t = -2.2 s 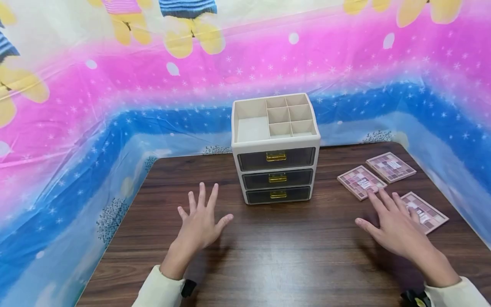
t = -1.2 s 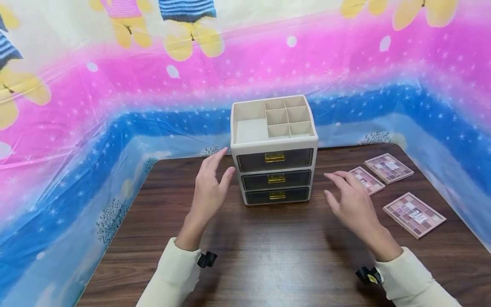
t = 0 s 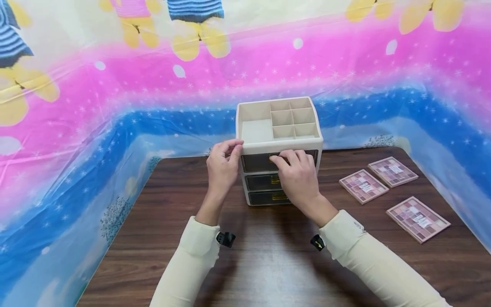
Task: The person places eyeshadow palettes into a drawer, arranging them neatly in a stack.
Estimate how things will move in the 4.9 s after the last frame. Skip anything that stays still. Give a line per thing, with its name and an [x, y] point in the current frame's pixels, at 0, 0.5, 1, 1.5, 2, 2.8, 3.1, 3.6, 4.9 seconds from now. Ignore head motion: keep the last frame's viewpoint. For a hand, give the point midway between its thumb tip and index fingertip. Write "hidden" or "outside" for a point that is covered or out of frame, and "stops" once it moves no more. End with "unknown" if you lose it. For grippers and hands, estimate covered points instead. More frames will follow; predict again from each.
clear top drawer with gold handle: [279, 160] [280, 161] [280, 161] [280, 165] [280, 168] [281, 173] [282, 175] [283, 178] [284, 182]
right hand: [270, 158] [270, 157] [270, 157] [271, 162] [271, 167] [271, 179] [271, 184] [273, 190] [277, 201]

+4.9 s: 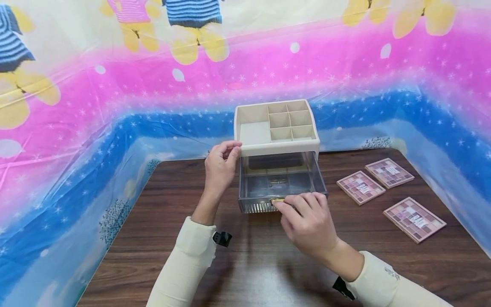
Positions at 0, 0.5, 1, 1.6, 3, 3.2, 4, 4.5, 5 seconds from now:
pink eyeshadow palette: [414, 219] [414, 219] [414, 219] [414, 219] [411, 219] [410, 220] [394, 209] [382, 192] [357, 179]
right hand: [275, 201] [322, 189] [358, 195] [376, 212] [386, 216] [386, 215] [372, 205] [359, 191] [336, 182]

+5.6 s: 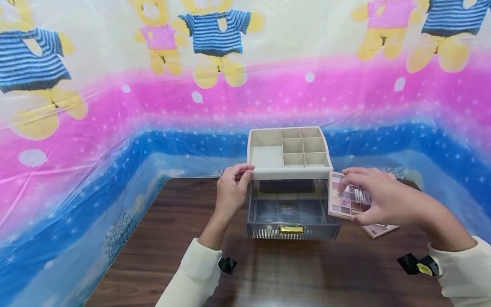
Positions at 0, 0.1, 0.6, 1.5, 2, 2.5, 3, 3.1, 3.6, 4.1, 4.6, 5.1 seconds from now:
pink eyeshadow palette: [355, 199] [349, 198] [308, 202] [298, 207] stops
pink eyeshadow palette: [376, 225] [376, 225] [376, 225] [376, 225] [376, 225] [380, 216] [378, 214] [376, 214] [377, 216] [376, 209] [372, 202] [376, 196]
right hand: [338, 204] [332, 205] [296, 210] [351, 203] [362, 220] [359, 225] [362, 216] [362, 217] [363, 218] [362, 211] [361, 206] [367, 204]

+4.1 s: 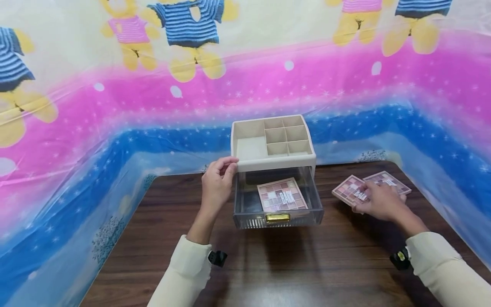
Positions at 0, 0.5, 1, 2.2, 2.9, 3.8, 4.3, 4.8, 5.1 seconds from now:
pink eyeshadow palette: [355, 193] [351, 186] [354, 181] [295, 190] [288, 194] stops
right hand: [345, 196] [344, 192] [348, 189] [294, 195] [303, 183] [361, 174] [374, 182] [372, 185] [371, 189]

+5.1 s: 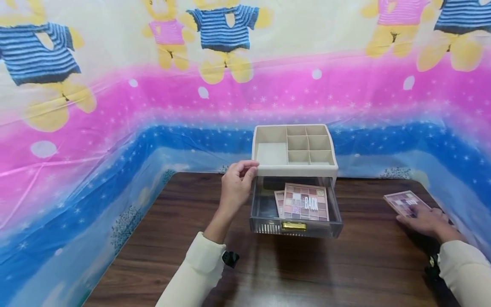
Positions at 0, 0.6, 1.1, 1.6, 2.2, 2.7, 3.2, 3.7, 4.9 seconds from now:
pink eyeshadow palette: [409, 206] [409, 207] [410, 207] [405, 202] [396, 197] [376, 198] [342, 200] [310, 199] [309, 203]
right hand: [393, 207] [394, 207] [397, 207] [394, 204] [387, 202] [374, 205] [342, 208] [312, 204] [286, 224]

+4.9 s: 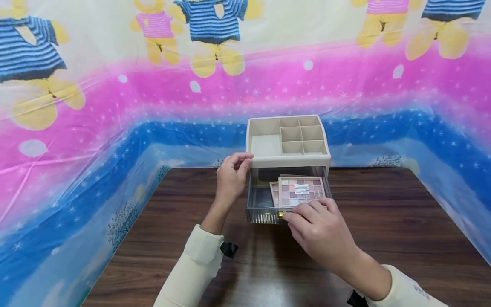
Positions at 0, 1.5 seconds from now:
clear top drawer with gold handle: [288, 197] [289, 183]
right hand: [281, 214] [277, 185]

